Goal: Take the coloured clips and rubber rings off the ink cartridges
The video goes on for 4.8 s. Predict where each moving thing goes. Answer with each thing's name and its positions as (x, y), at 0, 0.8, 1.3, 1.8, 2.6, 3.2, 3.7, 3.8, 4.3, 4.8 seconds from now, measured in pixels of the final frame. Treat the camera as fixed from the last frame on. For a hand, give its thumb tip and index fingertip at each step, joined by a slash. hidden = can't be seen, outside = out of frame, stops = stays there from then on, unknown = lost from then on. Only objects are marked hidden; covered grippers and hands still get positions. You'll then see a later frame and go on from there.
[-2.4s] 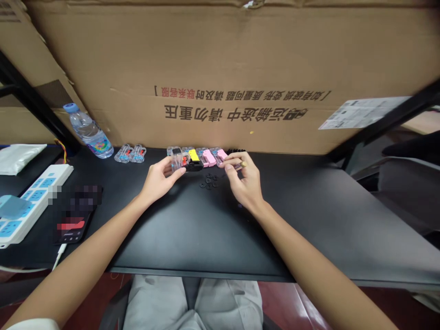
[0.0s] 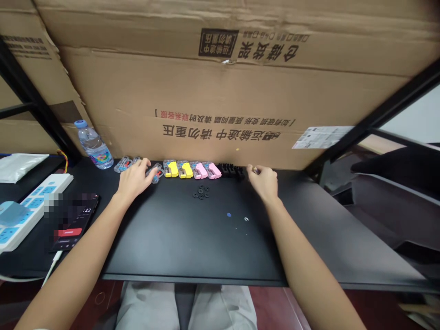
purple screwdriver: (255, 171) (233, 176) (213, 191) (213, 192) (215, 188) (212, 189) (212, 184) (211, 186) (216, 183) (211, 186)
clear ink cartridge with yellow cap: (168, 168) (169, 168) (169, 183) (170, 188) (180, 187) (184, 197) stops
yellow clip: (173, 170) (174, 171) (174, 185) (177, 190) (199, 186) (199, 205) (200, 203) (198, 204) stops
left hand: (157, 168)/(152, 166) (173, 184)/(177, 178) (178, 193)/(176, 180) (179, 204)/(179, 182) (178, 184)/(186, 184) (195, 212)/(192, 203) (198, 213)/(197, 201) stops
right hand: (250, 167)/(248, 175) (226, 170)/(221, 175) (202, 191)/(199, 191) (201, 193)/(195, 184) (195, 193)/(198, 185) (216, 174)/(201, 180) (203, 182)/(208, 188) (202, 184)/(206, 189) (208, 185)/(210, 183) (203, 187)/(204, 190)

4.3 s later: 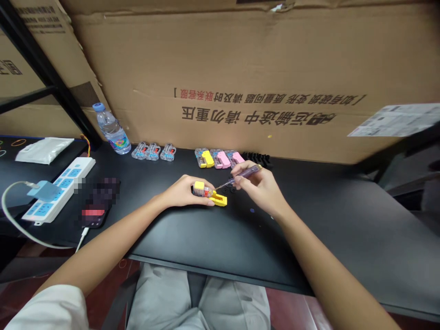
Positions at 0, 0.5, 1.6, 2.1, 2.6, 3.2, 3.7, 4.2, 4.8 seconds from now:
purple screwdriver: (240, 176) (235, 179) (237, 184) (233, 186) (246, 180) (235, 177) (224, 185) (226, 188) (234, 191)
clear ink cartridge with yellow cap: (201, 190) (201, 188) (202, 189) (202, 189) (196, 179) (182, 162) (202, 173) (206, 173) (211, 177)
yellow clip: (219, 199) (218, 199) (219, 198) (219, 198) (215, 187) (203, 166) (215, 183) (213, 185) (218, 194)
left hand: (215, 206)/(215, 193) (215, 206)/(214, 193) (215, 205)/(215, 192) (214, 205)/(215, 192) (211, 194)/(208, 181) (198, 168)/(190, 160) (212, 183)/(208, 173) (210, 182)/(209, 174) (213, 188)/(214, 179)
right hand: (230, 177)/(233, 176) (225, 179)/(225, 183) (229, 184)/(226, 189) (223, 188)/(224, 192) (238, 177)/(236, 185) (225, 179)/(228, 185) (214, 188)/(213, 185) (216, 189)/(211, 187) (221, 190)/(225, 197)

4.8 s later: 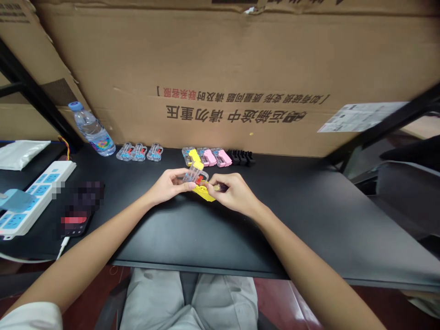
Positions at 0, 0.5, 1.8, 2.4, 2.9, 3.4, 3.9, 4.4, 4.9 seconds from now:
purple screwdriver: (219, 188) (219, 188) (260, 155) (211, 189) (208, 191) (219, 186) (227, 179) (224, 181) (222, 182)
clear ink cartridge with yellow cap: (195, 176) (193, 176) (169, 155) stops
yellow clip: (203, 192) (203, 192) hidden (261, 171) stops
clear ink cartridge with yellow cap: (188, 156) (188, 156) (188, 156) (182, 159) (184, 180) (179, 174) (188, 187) stops
yellow clip: (195, 158) (195, 158) (195, 158) (190, 162) (191, 180) (201, 178) (205, 197) stops
left hand: (198, 186)/(200, 177) (197, 184)/(199, 176) (182, 175)/(178, 160) (186, 180)/(192, 168) (194, 193)/(192, 166) (195, 187)/(195, 175) (201, 203)/(199, 192) stops
right hand: (206, 187)/(211, 194) (208, 188)/(213, 194) (253, 151)/(250, 154) (200, 187)/(197, 183) (198, 193)/(191, 180) (201, 187)/(201, 179) (229, 165)/(214, 175) (219, 173)/(218, 181) (219, 179)/(216, 183)

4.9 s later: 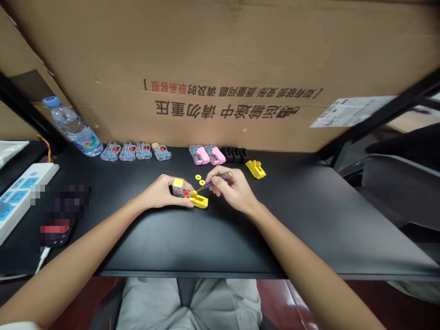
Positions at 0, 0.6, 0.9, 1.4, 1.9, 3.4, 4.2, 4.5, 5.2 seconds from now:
purple screwdriver: (215, 182) (218, 180) (219, 180) (211, 183) (218, 181) (216, 182) (216, 177) (219, 171) (207, 187)
clear ink cartridge with yellow cap: (181, 188) (181, 189) (181, 188) (183, 188) (183, 188) (181, 186) (168, 164) (178, 163) (186, 169)
yellow clip: (199, 200) (198, 199) (199, 200) (200, 200) (200, 200) (199, 194) (185, 170) (192, 173) (192, 185)
left hand: (193, 207)/(193, 193) (194, 207)/(193, 193) (194, 207)/(193, 194) (196, 207)/(194, 194) (195, 207)/(194, 193) (195, 200)/(193, 188) (181, 171)/(175, 161) (185, 173)/(182, 165) (190, 179)/(188, 176)
right hand: (212, 178)/(209, 183) (216, 177)/(212, 181) (215, 178)/(211, 182) (209, 182)/(204, 187) (213, 175)/(210, 184) (209, 171)/(207, 188) (209, 173)/(210, 185) (210, 168)/(207, 173) (192, 189)/(193, 188)

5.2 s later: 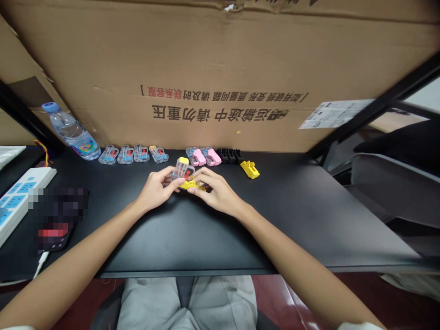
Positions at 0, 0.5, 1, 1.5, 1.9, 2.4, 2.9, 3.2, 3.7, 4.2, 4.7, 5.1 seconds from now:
purple screwdriver: (203, 187) (210, 187) (210, 187) (202, 186) (202, 185) (203, 186) (231, 166) (243, 166) (213, 184) (207, 177) (205, 189) (211, 188)
clear ink cartridge with yellow cap: (184, 171) (186, 178) (185, 177) (176, 170) (179, 172) (178, 171) (165, 169) (157, 179) (149, 179) (141, 178) (132, 178) (132, 178)
yellow clip: (189, 185) (195, 194) (195, 195) (188, 185) (188, 184) (187, 182) (220, 168) (237, 172) stops
clear ink cartridge with pink cap: (192, 156) (192, 156) (192, 156) (192, 156) (192, 156) (192, 156) (192, 156) (192, 156) (192, 156) (192, 157) (168, 181) (165, 184)
pink clip: (199, 157) (199, 157) (199, 157) (199, 157) (199, 157) (199, 157) (199, 157) (199, 157) (199, 157) (197, 156) (174, 184) (172, 185)
left hand: (188, 180)/(185, 177) (188, 186)/(190, 180) (187, 184)/(187, 182) (182, 176)/(182, 176) (182, 177)/(183, 177) (182, 176)/(182, 175) (171, 171)/(166, 151) (159, 174)/(159, 166) (158, 173)/(147, 183) (158, 172)/(149, 182) (178, 194)/(179, 168) (178, 196)/(179, 176)
right hand: (189, 189)/(191, 188) (197, 186)/(202, 193) (197, 188)/(202, 193) (190, 185)/(189, 186) (191, 184)/(189, 187) (191, 184)/(188, 186) (222, 168)/(224, 171) (238, 170)/(242, 166) (203, 185)/(203, 186) (197, 174)/(196, 162) (192, 191)/(185, 184) (198, 191)/(194, 189)

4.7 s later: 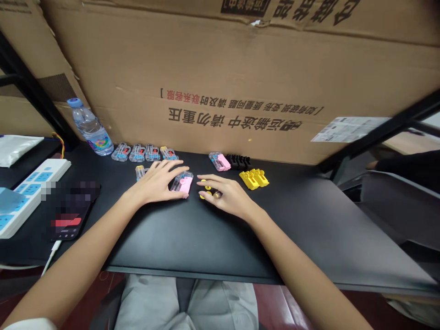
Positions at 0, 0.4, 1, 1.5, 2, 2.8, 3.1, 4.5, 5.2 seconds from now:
purple screwdriver: (215, 193) (220, 193) (222, 200) (224, 191) (233, 185) (224, 183) (220, 181) (232, 174) (224, 175)
clear ink cartridge with pink cap: (179, 182) (177, 184) (190, 183) (186, 188) (190, 189) (190, 189) (190, 190) (191, 190) (181, 178)
pink clip: (186, 185) (184, 186) (201, 187) (203, 192) (204, 199) (205, 199) (204, 200) (205, 200) (194, 176)
yellow rubber ring: (203, 196) (207, 193) (209, 192) stops
left hand: (188, 195)/(190, 171) (187, 197)/(189, 178) (196, 197)/(195, 175) (200, 201)/(201, 188) (199, 207)/(197, 193) (200, 206)/(199, 193) (199, 207)/(199, 193) (199, 207)/(201, 185) (192, 183)/(190, 173)
right hand: (201, 194)/(195, 186) (207, 194)/(202, 192) (205, 193)/(198, 187) (203, 195)/(203, 182) (229, 167)/(219, 185) (205, 185)/(211, 185) (208, 186)/(208, 185) (218, 174)/(216, 175) (211, 176)/(211, 180)

